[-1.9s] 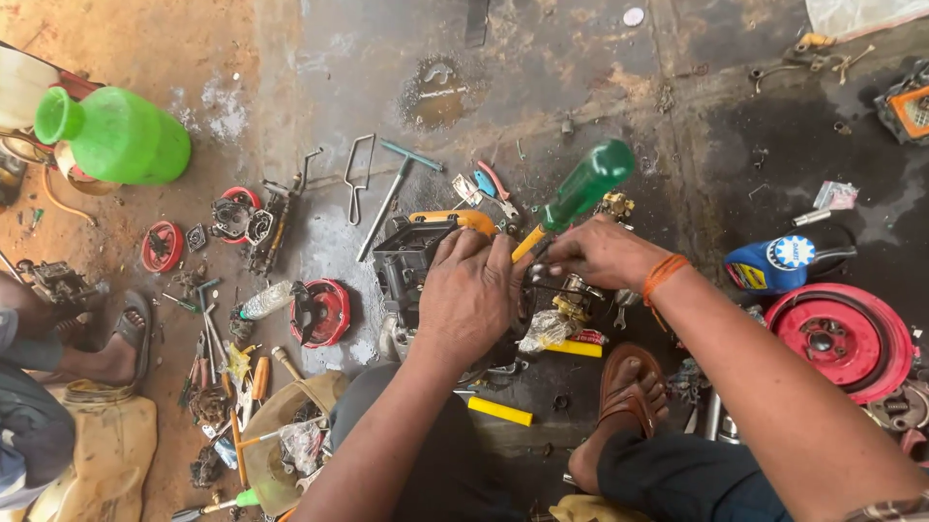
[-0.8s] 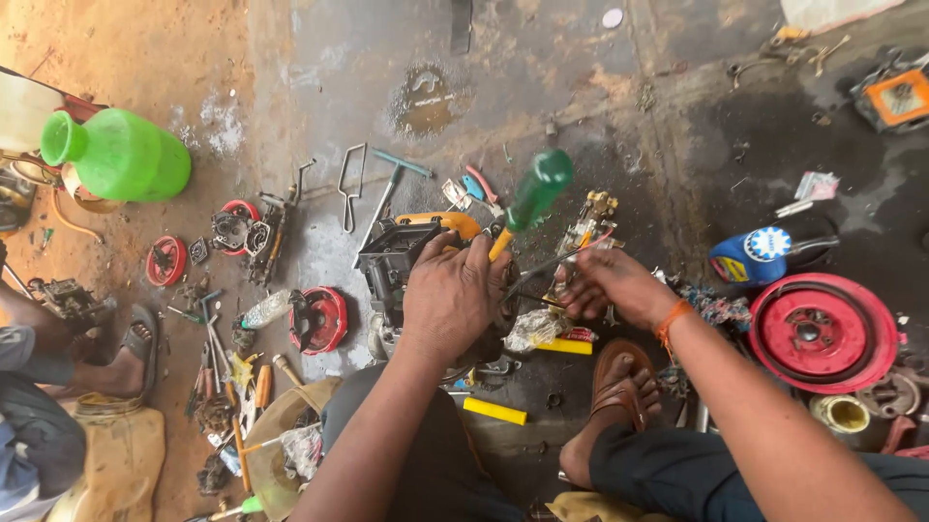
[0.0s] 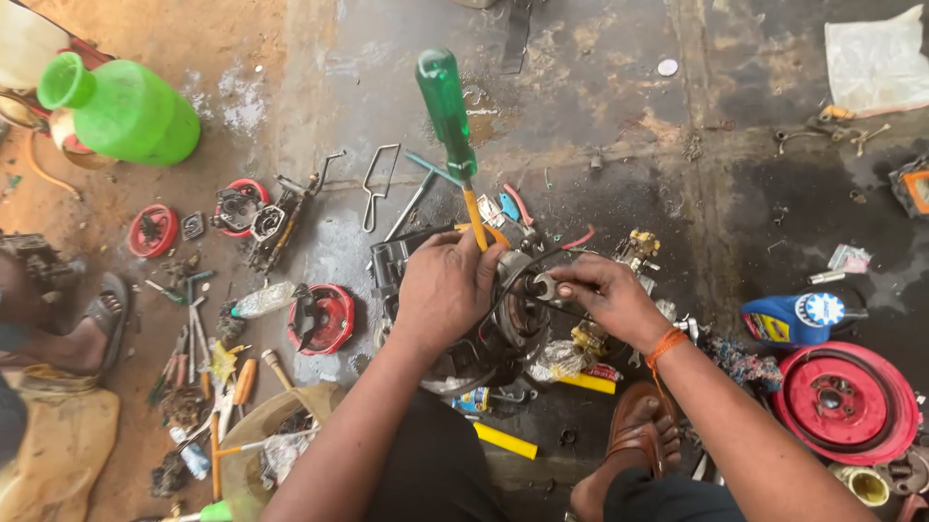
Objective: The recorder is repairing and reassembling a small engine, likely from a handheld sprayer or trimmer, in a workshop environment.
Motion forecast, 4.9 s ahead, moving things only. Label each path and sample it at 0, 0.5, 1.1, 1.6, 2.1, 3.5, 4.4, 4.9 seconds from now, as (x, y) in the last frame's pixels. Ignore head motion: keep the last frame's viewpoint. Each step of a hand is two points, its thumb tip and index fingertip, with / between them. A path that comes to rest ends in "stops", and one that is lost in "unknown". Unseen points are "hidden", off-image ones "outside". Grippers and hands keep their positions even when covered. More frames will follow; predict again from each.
long screwdriver with green handle and yellow shaft: (464, 177) (467, 161) (477, 178) (478, 177) (471, 169) (478, 168) (481, 194) (488, 191)
steel open-ended wrench: (569, 294) (549, 347) (558, 209) (583, 319) (592, 342) (585, 295) (563, 272) (563, 277)
left hand: (497, 248)/(482, 246) (492, 240)/(474, 231) (492, 250)/(475, 212) (493, 249)/(476, 230) (488, 242)/(475, 224) (500, 259)/(476, 239) (496, 258)/(482, 243) (498, 258)/(479, 257)
right hand: (560, 290)/(550, 270) (547, 321)/(547, 319) (556, 264)/(539, 260) (570, 306)/(569, 307) (580, 334)/(580, 334) (580, 305)/(579, 300) (545, 282)/(552, 281) (563, 276)/(570, 273)

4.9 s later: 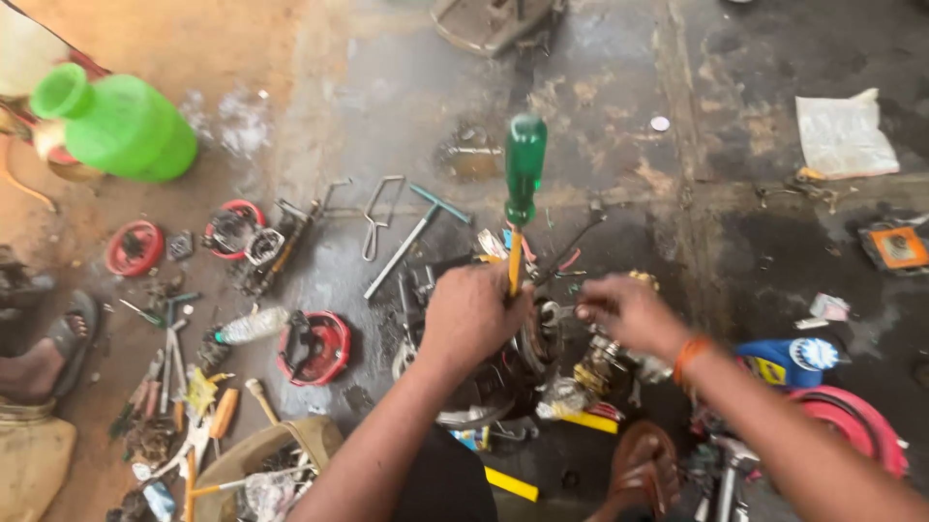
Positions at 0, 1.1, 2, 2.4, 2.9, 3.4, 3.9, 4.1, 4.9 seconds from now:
long screwdriver with green handle and yellow shaft: (518, 222) (493, 220) (510, 201) (501, 187) (503, 197) (511, 197) (517, 182) (521, 184) (530, 189)
steel open-ended wrench: (578, 309) (583, 334) (565, 327) (546, 405) (563, 328) (564, 398) (559, 330) (572, 340) (582, 356)
left hand: (527, 288)/(507, 287) (520, 292)/(504, 278) (521, 284)/(501, 270) (520, 280)/(496, 269) (520, 283)/(497, 272) (517, 280)/(500, 263) (522, 281)/(499, 270) (520, 282)/(501, 264) (522, 281)/(505, 266)
right hand: (579, 308)/(584, 305) (572, 321)/(578, 331) (567, 334)/(573, 323) (552, 391)/(546, 420) (565, 332)/(576, 324) (565, 413)/(567, 425) (563, 335)/(564, 324) (568, 344)/(576, 341) (576, 356)/(584, 359)

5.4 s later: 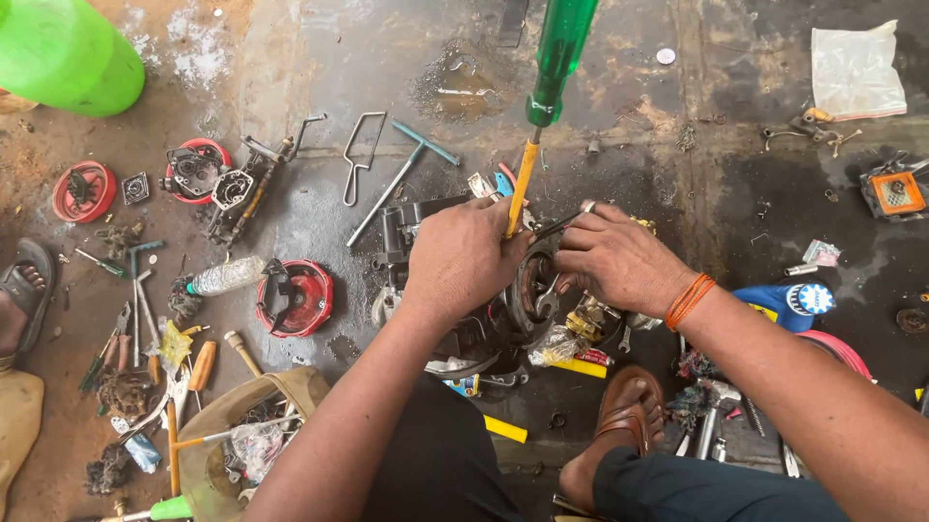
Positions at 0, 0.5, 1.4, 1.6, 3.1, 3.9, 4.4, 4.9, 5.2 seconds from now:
small engine with orange fuel tank: (486, 319) (492, 314) (485, 318) (483, 319) (491, 316) (490, 318) (487, 321) (485, 321) (497, 303)
long screwdriver with green handle and yellow shaft: (537, 130) (542, 135) (548, 178) (544, 190) (546, 183) (545, 195) (546, 203) (539, 214) (541, 201)
steel open-ended wrench: (563, 268) (570, 269) (570, 288) (567, 292) (571, 235) (566, 256) (566, 267) (560, 278) (567, 264)
left hand: (528, 240)/(508, 217) (531, 243)/(506, 218) (520, 247)/(508, 233) (523, 247)/(507, 236) (522, 249)/(498, 244) (521, 249)/(498, 247) (515, 253)/(500, 250) (513, 252)/(497, 248) (516, 248)/(488, 242)
right hand: (570, 287)/(562, 268) (563, 293)/(567, 266) (546, 305)/(565, 283) (547, 301)/(563, 281) (567, 251)/(572, 229) (558, 266)/(566, 244) (551, 274)/(564, 252) (549, 274)/(565, 259) (569, 266)/(581, 257)

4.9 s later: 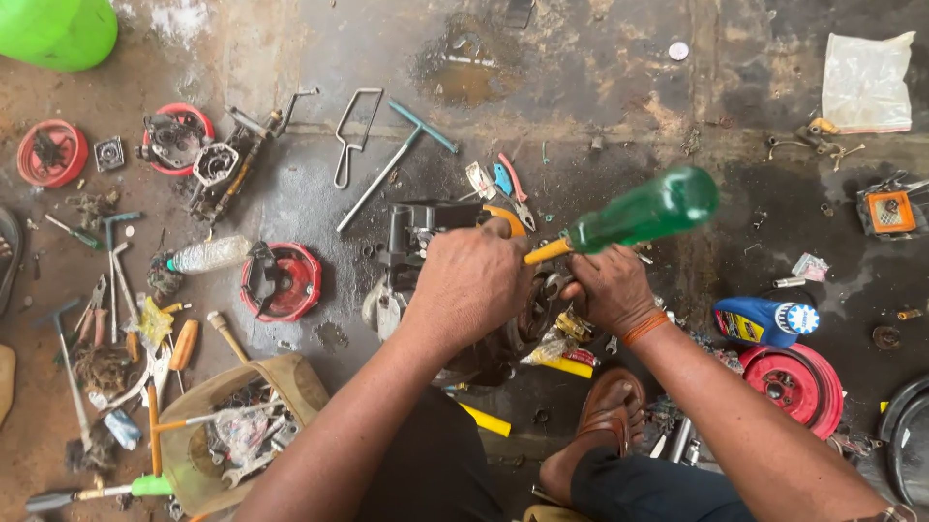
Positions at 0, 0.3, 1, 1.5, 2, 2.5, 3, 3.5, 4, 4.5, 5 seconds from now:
small engine with orange fuel tank: (493, 336) (494, 296) (474, 313) (467, 288) (476, 286) (493, 295) (487, 285) (482, 288) (480, 284) (486, 308) (485, 304)
long screwdriver with green handle and yellow shaft: (572, 242) (554, 207) (631, 242) (607, 306) (610, 403) stops
steel open-ended wrench: (569, 284) (580, 273) (509, 395) stops
left hand: (526, 263)/(508, 256) (530, 259)/(499, 250) (553, 267)/(539, 237) (457, 208)/(434, 199) (456, 232)/(430, 233) (451, 265)/(428, 231) (401, 320)/(389, 293) (423, 372)/(394, 338) (435, 378)/(399, 350) (455, 402)/(431, 347) (486, 412)/(486, 390)
right hand: (557, 278)/(573, 261) (580, 272)/(593, 262) (575, 283)/(594, 229) (642, 339)/(639, 320) (582, 347)/(584, 319) (574, 295)/(515, 300) (548, 230)/(514, 232) (559, 229)/(521, 220) (540, 243)/(527, 231) (530, 267)/(538, 242) (531, 266)/(539, 245)

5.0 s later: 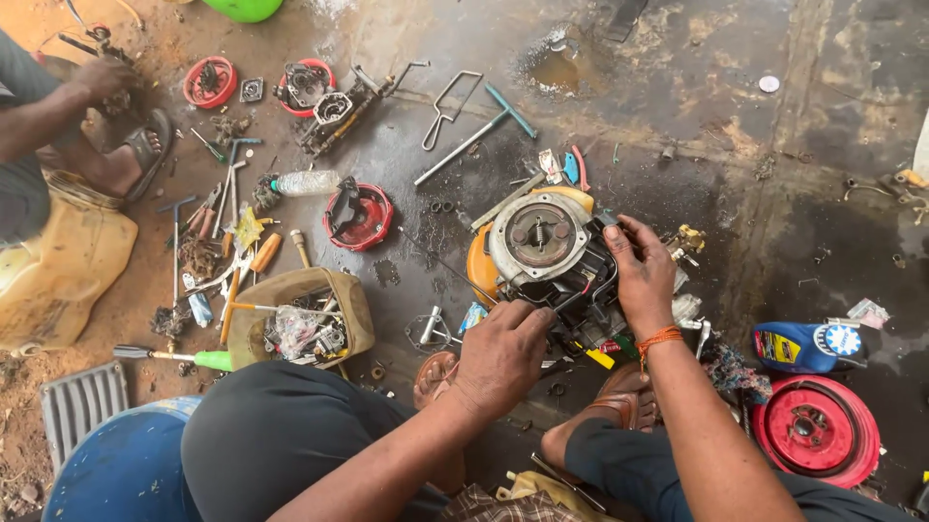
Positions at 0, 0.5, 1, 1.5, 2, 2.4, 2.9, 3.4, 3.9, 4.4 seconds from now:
small engine with orange fuel tank: (549, 273) (550, 268) (562, 273) (572, 260) (547, 270) (559, 275) (571, 276) (533, 314) stops
metal sprayer pump with brass fittings: (679, 268) (679, 268) (679, 268) (679, 268) (679, 268) (679, 268) (646, 289) (641, 296) (822, 168) (536, 152)
left hand: (541, 336)/(547, 315) (543, 343)/(553, 317) (556, 306)/(550, 264) (564, 313)/(562, 239) (551, 342)/(547, 261) (554, 343)/(552, 262) (585, 334)/(566, 251) (488, 263)/(435, 203) (673, 281)/(624, 134) (514, 259)/(448, 151)
right hand: (610, 230)/(618, 220) (606, 229)/(616, 217) (618, 231)/(624, 207) (670, 198)/(682, 180) unknown

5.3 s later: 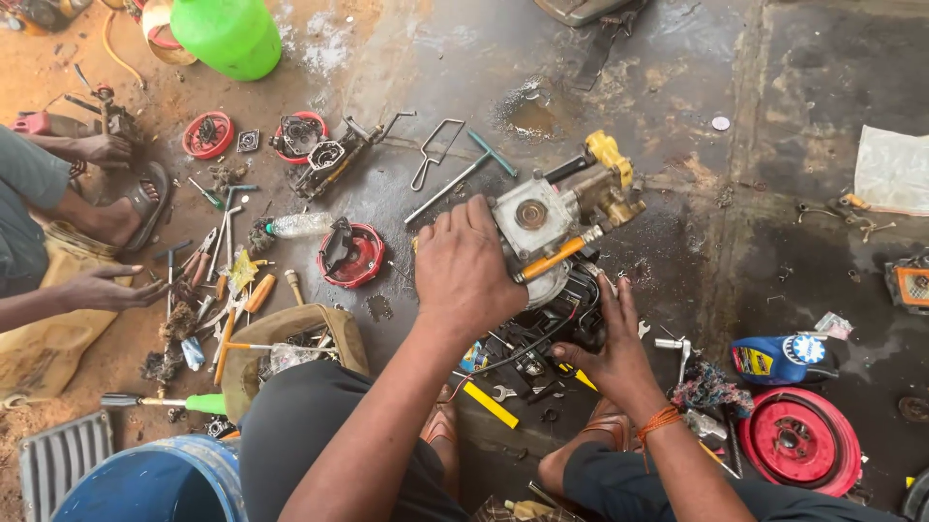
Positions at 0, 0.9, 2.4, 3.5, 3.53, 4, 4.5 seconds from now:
small engine with orange fuel tank: (544, 322) (556, 302) (545, 351) (537, 344) (537, 344) (537, 334) (544, 330)
metal sprayer pump with brass fittings: (549, 220) (513, 188) (504, 230) (497, 258) (500, 256) (512, 242) hidden
left hand: (504, 274)/(478, 209) (577, 196)/(537, 138) (567, 216)/(526, 198) (570, 201)/(539, 175) stops
right hand: (552, 354)/(604, 273) (596, 293)/(622, 248) (603, 292)/(596, 288) (721, 422)/(745, 374) (700, 412)/(723, 363) (654, 320)/(610, 319) (759, 378)/(771, 349)

